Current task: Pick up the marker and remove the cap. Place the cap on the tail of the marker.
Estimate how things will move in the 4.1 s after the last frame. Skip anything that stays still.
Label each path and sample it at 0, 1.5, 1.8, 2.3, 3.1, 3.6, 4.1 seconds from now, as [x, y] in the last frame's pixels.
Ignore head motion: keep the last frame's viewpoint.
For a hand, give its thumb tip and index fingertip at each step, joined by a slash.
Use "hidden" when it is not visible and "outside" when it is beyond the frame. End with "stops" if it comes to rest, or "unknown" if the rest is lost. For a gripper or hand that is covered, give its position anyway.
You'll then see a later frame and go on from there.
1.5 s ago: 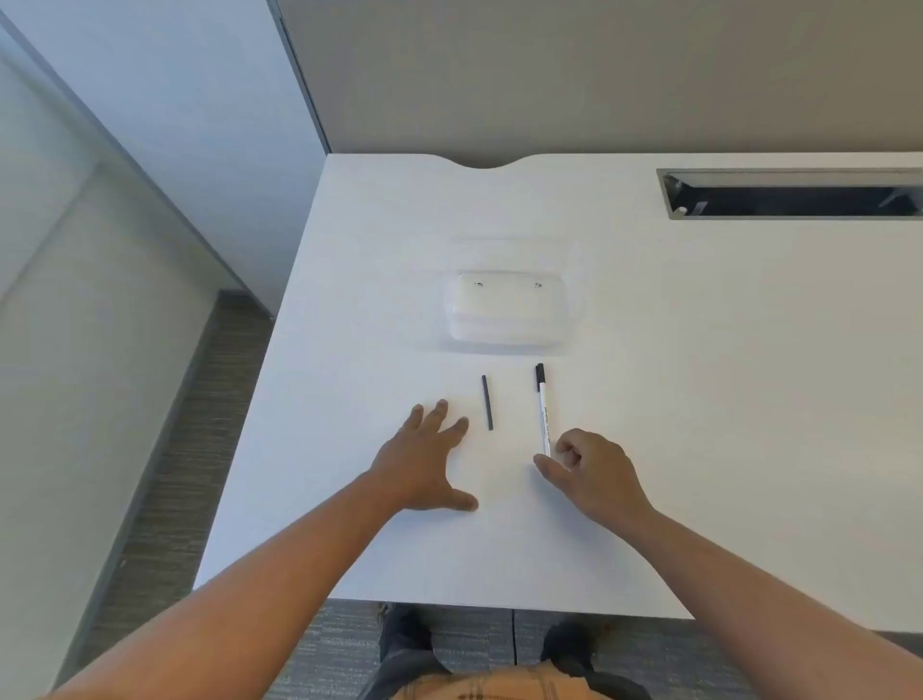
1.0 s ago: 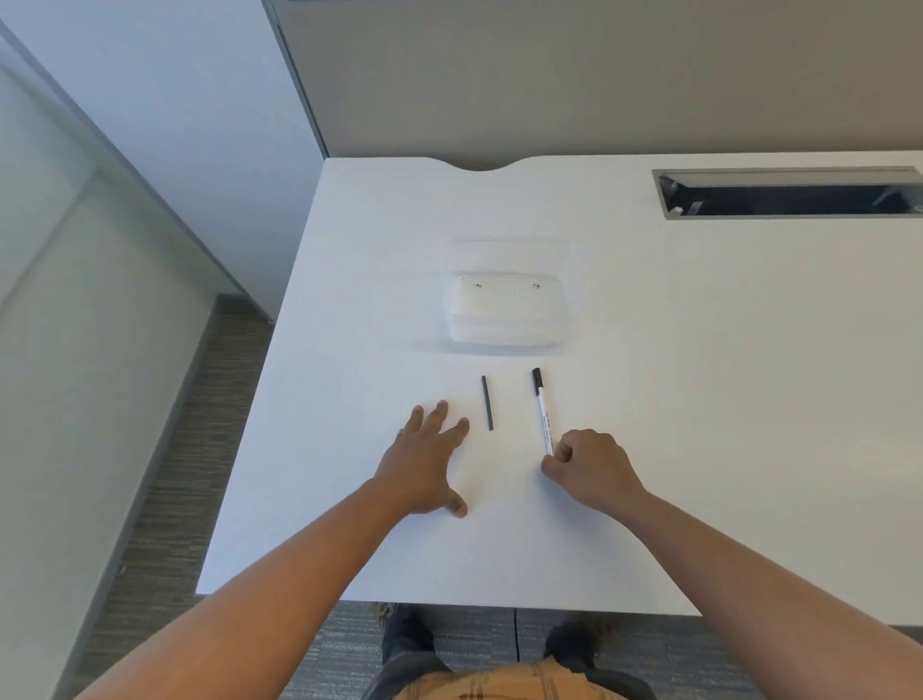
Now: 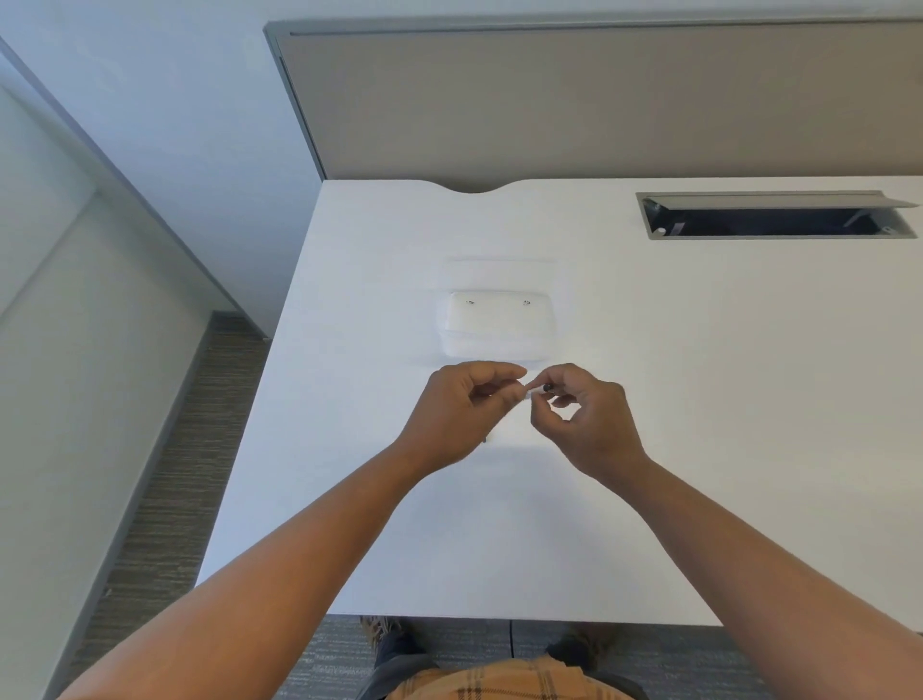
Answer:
white marker with black cap: [529, 390] [548, 413] [557, 412] [560, 417] [560, 428] [510, 398] [504, 406]
left hand: [521, 391]/[525, 376] [482, 408]/[500, 414] [484, 412]/[479, 431] [497, 413]/[480, 430] [498, 421]/[472, 438] [502, 393]/[507, 405] [501, 370]/[504, 376]
right hand: [536, 402]/[534, 392] [499, 406]/[491, 419] [505, 412]/[505, 419] [506, 414]/[520, 430] [525, 439]/[521, 447] [519, 409]/[501, 385] [538, 379]/[519, 368]

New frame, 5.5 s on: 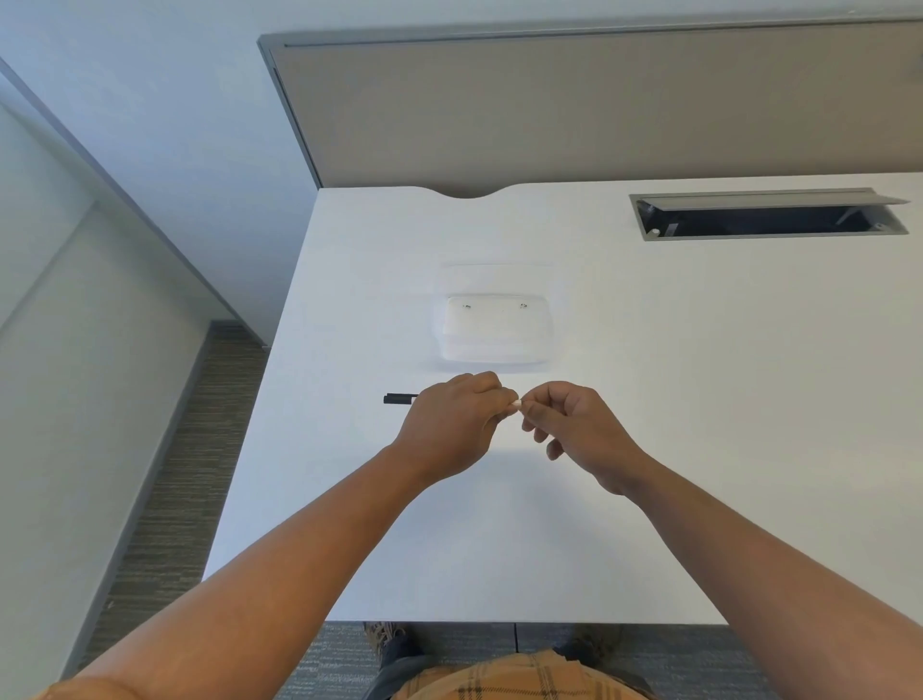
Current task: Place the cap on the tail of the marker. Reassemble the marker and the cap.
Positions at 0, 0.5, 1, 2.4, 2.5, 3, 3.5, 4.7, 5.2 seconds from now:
white marker with black cap: [454, 401] [456, 404] [457, 401] [439, 410] [439, 410] [436, 406] [435, 402] [498, 414] [528, 369]
left hand: [511, 400]/[511, 403] [511, 408]/[511, 409] [513, 402]/[518, 406] [490, 403]/[496, 410] [488, 399]/[496, 408] [484, 390]/[480, 410] [482, 385]/[472, 408] [468, 386]/[475, 381] [497, 411]/[508, 420]
right hand: [525, 399]/[523, 422] [524, 398]/[528, 427] [527, 404]/[526, 420] [558, 423]/[557, 429] [561, 425]/[561, 428] [551, 431]/[560, 428] [544, 427]/[561, 427] [492, 445]/[495, 389] [515, 386]/[510, 385]

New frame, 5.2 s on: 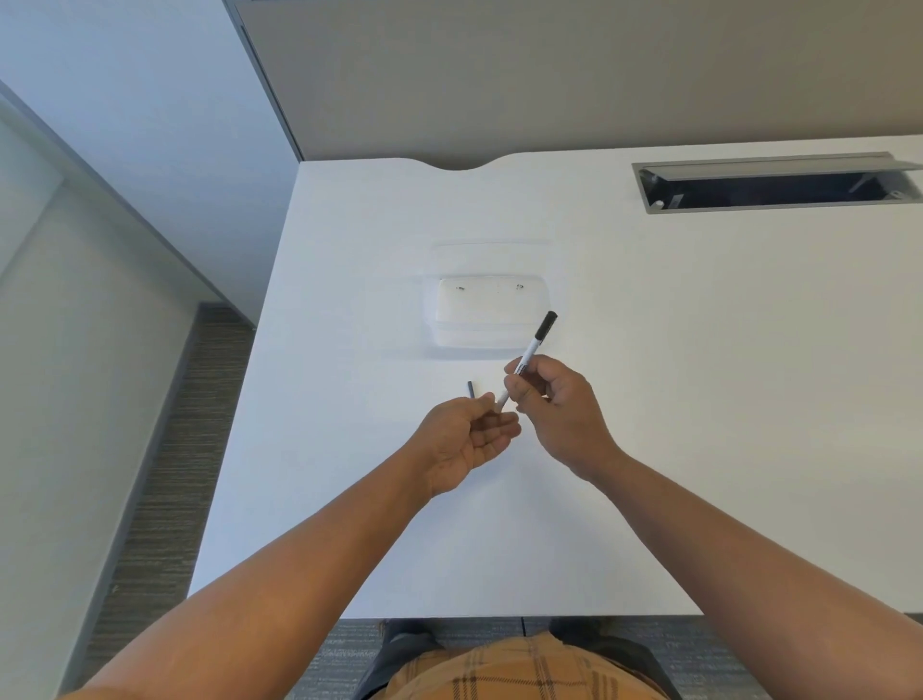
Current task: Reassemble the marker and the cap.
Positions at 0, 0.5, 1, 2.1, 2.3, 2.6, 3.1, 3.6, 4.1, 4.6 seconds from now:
white marker with black cap: [525, 359] [512, 371] [528, 374] [511, 378] [512, 375] [508, 376] [461, 349] [457, 372] [444, 394] [438, 397]
left hand: [493, 403]/[504, 413] [483, 388]/[508, 391] [468, 397]/[463, 371] [463, 462]/[453, 378] [479, 443]/[465, 382] [504, 399]/[509, 401] [497, 388]/[496, 382] [497, 401]/[469, 420] [476, 401]/[480, 403] [476, 400]/[482, 400]
right hand: [512, 378]/[506, 377] [497, 385]/[503, 392] [521, 388]/[520, 388] [515, 383]/[512, 388] [511, 380]/[512, 386] [506, 381]/[508, 389] [499, 404]/[492, 377] [507, 399]/[505, 406] [506, 409]/[498, 395] [506, 416]/[500, 412]

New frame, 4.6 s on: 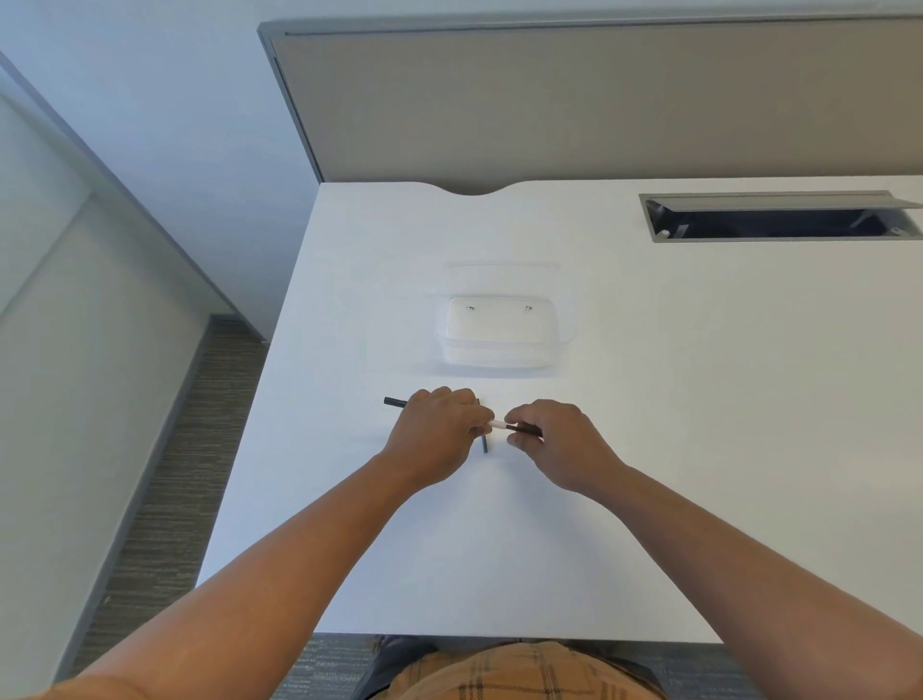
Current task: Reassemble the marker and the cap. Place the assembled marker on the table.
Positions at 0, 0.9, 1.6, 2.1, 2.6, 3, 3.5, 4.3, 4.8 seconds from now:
white marker with black cap: [447, 413] [434, 398] [423, 396] [425, 398] [417, 416] [406, 444] [419, 447] [433, 440] [436, 438]
long dark ink refill: [483, 426] [483, 426] [483, 426] [483, 426] [483, 426] [489, 431] [509, 403] [519, 393] [505, 396]
dark ink refill: [524, 427] [525, 371] [497, 341] [502, 352] [506, 364] stops
left hand: [484, 417]/[490, 417] [472, 397]/[464, 410] [459, 388]/[454, 402] [459, 390]/[456, 402] [446, 411]/[444, 426] [437, 436]/[443, 442] [449, 436]/[457, 442] [460, 427]/[466, 441] [462, 426]/[476, 429]
right hand: [513, 433]/[508, 429] [526, 371]/[512, 371] [515, 336]/[499, 344] [516, 315]/[498, 319] [491, 404]/[502, 415] [499, 443]/[509, 450] [508, 424]/[511, 425] [508, 407]/[512, 398] [494, 416]/[495, 403]

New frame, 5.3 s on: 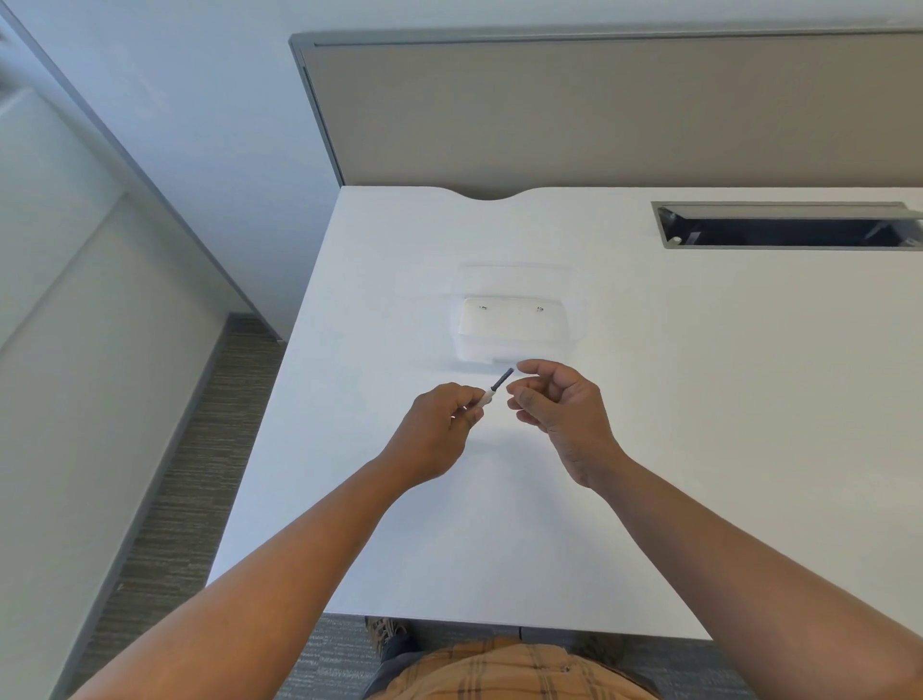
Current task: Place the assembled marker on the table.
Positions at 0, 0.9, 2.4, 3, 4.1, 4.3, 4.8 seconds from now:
white marker with black cap: [456, 417] [459, 413] [444, 399] [447, 398] [448, 407] [450, 407] [453, 401]
short black marker end plug: hidden [556, 422] [522, 382] [528, 387] [527, 403] stops
left hand: [476, 407]/[489, 400] [477, 405]/[486, 402] [474, 393]/[494, 387] [486, 391]/[505, 383] [502, 395]/[506, 411] [504, 400]/[510, 415] [505, 390]/[510, 404]
right hand: [517, 392]/[519, 372] [558, 436]/[565, 440] [539, 386]/[525, 384] [523, 395]/[518, 393] [521, 405]/[517, 411] [521, 400]/[524, 426] [526, 397]/[522, 404]

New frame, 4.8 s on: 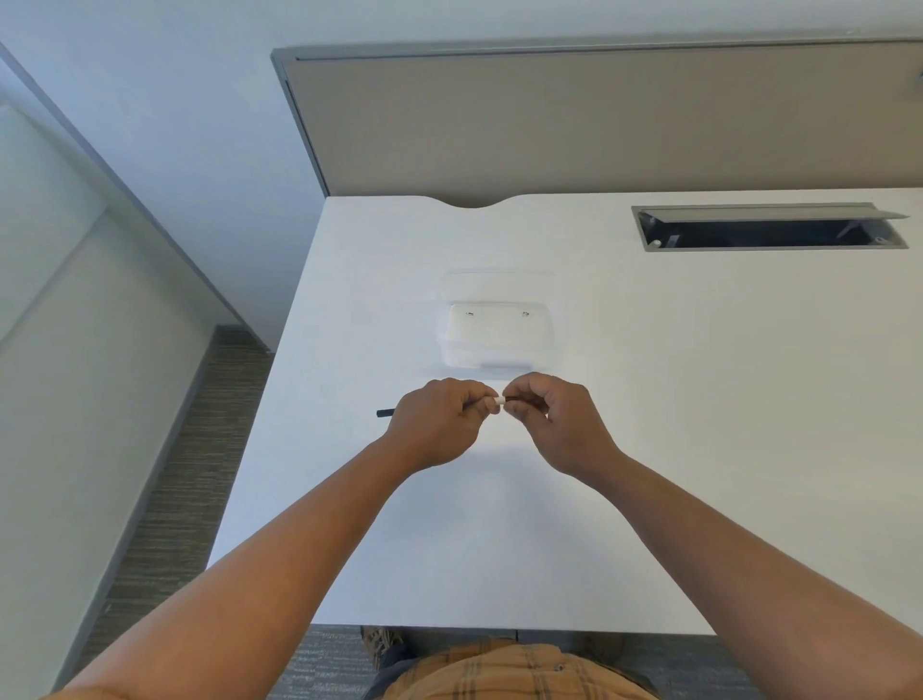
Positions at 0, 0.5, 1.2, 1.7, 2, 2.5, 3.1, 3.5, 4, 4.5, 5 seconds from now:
white marker with black cap: [440, 407] [444, 405] [442, 409] [446, 414] [450, 416] [458, 416] [458, 404] [458, 412] [467, 412] [512, 393] [506, 390]
short black marker end plug: [516, 401] [518, 400] [520, 403] [521, 405] [523, 404] [527, 402] hidden hidden hidden hidden [564, 394]
left hand: [491, 394]/[496, 408] [495, 393]/[500, 409] [496, 398]/[498, 418] [500, 401]/[500, 425] [502, 408]/[504, 428] [504, 399]/[506, 428] [510, 396]/[509, 412] [509, 394]/[510, 417] [515, 406]/[507, 427] [470, 391]/[481, 387] [453, 391]/[467, 381]
right hand: [512, 401]/[508, 408] [515, 401]/[509, 410] [511, 404]/[509, 415] [514, 407]/[510, 412] [516, 407]/[521, 434] [529, 405]/[517, 405] [525, 402]/[540, 419] [526, 392]/[527, 416] [529, 396]/[535, 428] [559, 382]/[554, 412] [555, 397]/[549, 394]

